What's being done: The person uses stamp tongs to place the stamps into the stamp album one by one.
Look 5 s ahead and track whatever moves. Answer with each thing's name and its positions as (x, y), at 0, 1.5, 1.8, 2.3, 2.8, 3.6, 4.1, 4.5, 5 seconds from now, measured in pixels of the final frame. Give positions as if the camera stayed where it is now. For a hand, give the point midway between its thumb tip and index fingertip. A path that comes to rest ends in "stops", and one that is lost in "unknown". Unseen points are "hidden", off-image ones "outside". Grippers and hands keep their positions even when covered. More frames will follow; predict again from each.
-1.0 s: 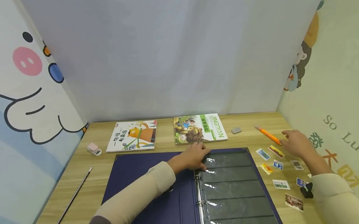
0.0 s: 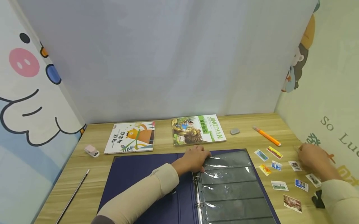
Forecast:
metal stamp tongs: (296, 151) (241, 139) (224, 144) (216, 154) (213, 157) (231, 143) (280, 148) (284, 150) (248, 139)
light blue stamp: (261, 155) (234, 143) (218, 149) (212, 162) stops
yellow and red striped stamp: (274, 152) (274, 152) (274, 152) (274, 152) (274, 152) (274, 152) (274, 152) (275, 152) (240, 143)
right hand: (291, 149) (239, 138) (222, 142) (214, 150) (211, 153) (228, 142) (273, 146) (277, 148) (244, 137)

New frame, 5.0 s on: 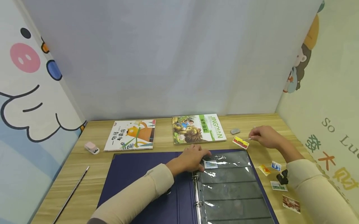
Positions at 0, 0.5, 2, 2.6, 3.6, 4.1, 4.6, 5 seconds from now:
metal stamp tongs: (248, 139) (232, 150) (270, 164) (272, 164) (256, 153) (222, 162) (218, 168) (253, 155)
yellow and red striped stamp: (241, 142) (227, 157) (229, 163) stops
orange and yellow stamp: (265, 170) (265, 170) (265, 170) (262, 170) (247, 157) (218, 169) (215, 178) (215, 178)
left hand: (205, 159) (205, 160) (205, 174) stops
right hand: (244, 137) (229, 147) (265, 161) (267, 161) (251, 150) (220, 157) (216, 162) (249, 152)

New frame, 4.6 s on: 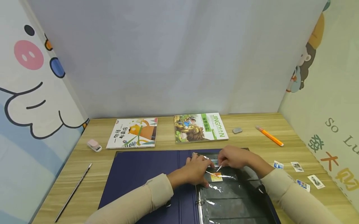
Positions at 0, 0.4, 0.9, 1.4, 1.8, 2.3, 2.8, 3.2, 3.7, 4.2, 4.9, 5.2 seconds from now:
metal stamp tongs: (220, 167) (255, 155) (286, 160) (275, 155) (241, 152) (236, 168) (248, 156) (287, 156) (309, 165) (306, 167) (253, 160) (234, 168)
small blue and white stamp: (278, 165) (278, 165) (278, 165) (269, 158) (236, 157) (234, 176) stops
small white stamp with gray-brown picture: (297, 167) (297, 167) (297, 167) (297, 167) (297, 167) (297, 167) (297, 167) (297, 167) (297, 167) (295, 166) (246, 164) (229, 175)
left hand: (208, 173) (208, 174) (208, 173) (209, 174) (208, 174) (208, 173) (210, 173) (209, 184) stops
right hand: (218, 161) (251, 151) (280, 157) (269, 152) (238, 148) (232, 162) (245, 152) (280, 154) (303, 162) (300, 164) (250, 156) (232, 164)

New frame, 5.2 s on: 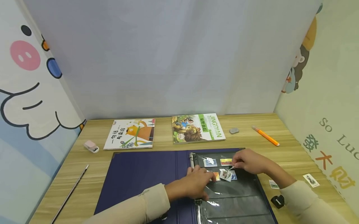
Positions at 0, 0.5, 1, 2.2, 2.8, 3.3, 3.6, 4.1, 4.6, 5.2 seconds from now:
metal stamp tongs: (232, 168) (219, 182) (237, 169) (256, 163) (239, 182) (243, 174) (272, 167) (305, 177) (297, 172) (240, 176)
small white stamp with gray-brown picture: (226, 175) (216, 192) stops
white and green stamp: (274, 184) (274, 184) (274, 184) (251, 169) (237, 190) stops
dark blue stamp: (298, 184) (298, 184) (298, 184) (298, 184) (298, 184) (298, 184) (298, 184) (298, 184) (289, 176) (234, 182)
left hand: (208, 187) (208, 187) (208, 187) (208, 187) (208, 187) (210, 184) (213, 194) (212, 206) stops
right hand: (229, 163) (217, 175) (233, 165) (252, 158) (236, 175) (240, 168) (265, 163) (297, 173) (288, 168) (237, 172)

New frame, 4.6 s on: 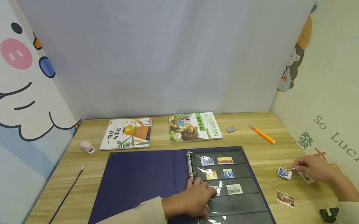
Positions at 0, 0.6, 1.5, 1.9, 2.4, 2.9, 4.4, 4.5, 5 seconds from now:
metal stamp tongs: (292, 169) (236, 175) (221, 200) (253, 178) (291, 189) (274, 175) (283, 163) (295, 163) (315, 173)
dark blue stamp: (285, 174) (231, 181) (218, 210) stops
large brown stamp: (285, 199) (285, 199) (285, 199) (285, 199) (285, 199) (268, 183) (240, 206) stops
left hand: (209, 202) (209, 204) (208, 203) (208, 203) (209, 203) (209, 204) (214, 208) (215, 212) (216, 217)
right hand: (284, 166) (233, 170) (219, 191) (248, 173) (284, 183) (268, 170) (276, 160) (288, 161) (308, 168)

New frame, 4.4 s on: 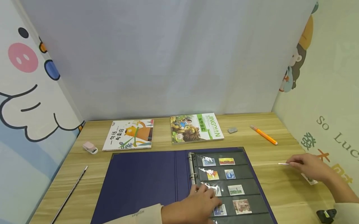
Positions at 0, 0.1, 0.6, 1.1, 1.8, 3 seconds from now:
metal stamp tongs: (285, 164) (298, 164) (318, 174) (319, 176) (256, 173) (237, 203)
white stamp with dark ink picture: (310, 180) (310, 180) (310, 180) (307, 178) (250, 180) outside
left hand: (215, 209) (217, 213) (217, 218) stops
right hand: (278, 161) (290, 162) (311, 169) (311, 173) (252, 168) (234, 194)

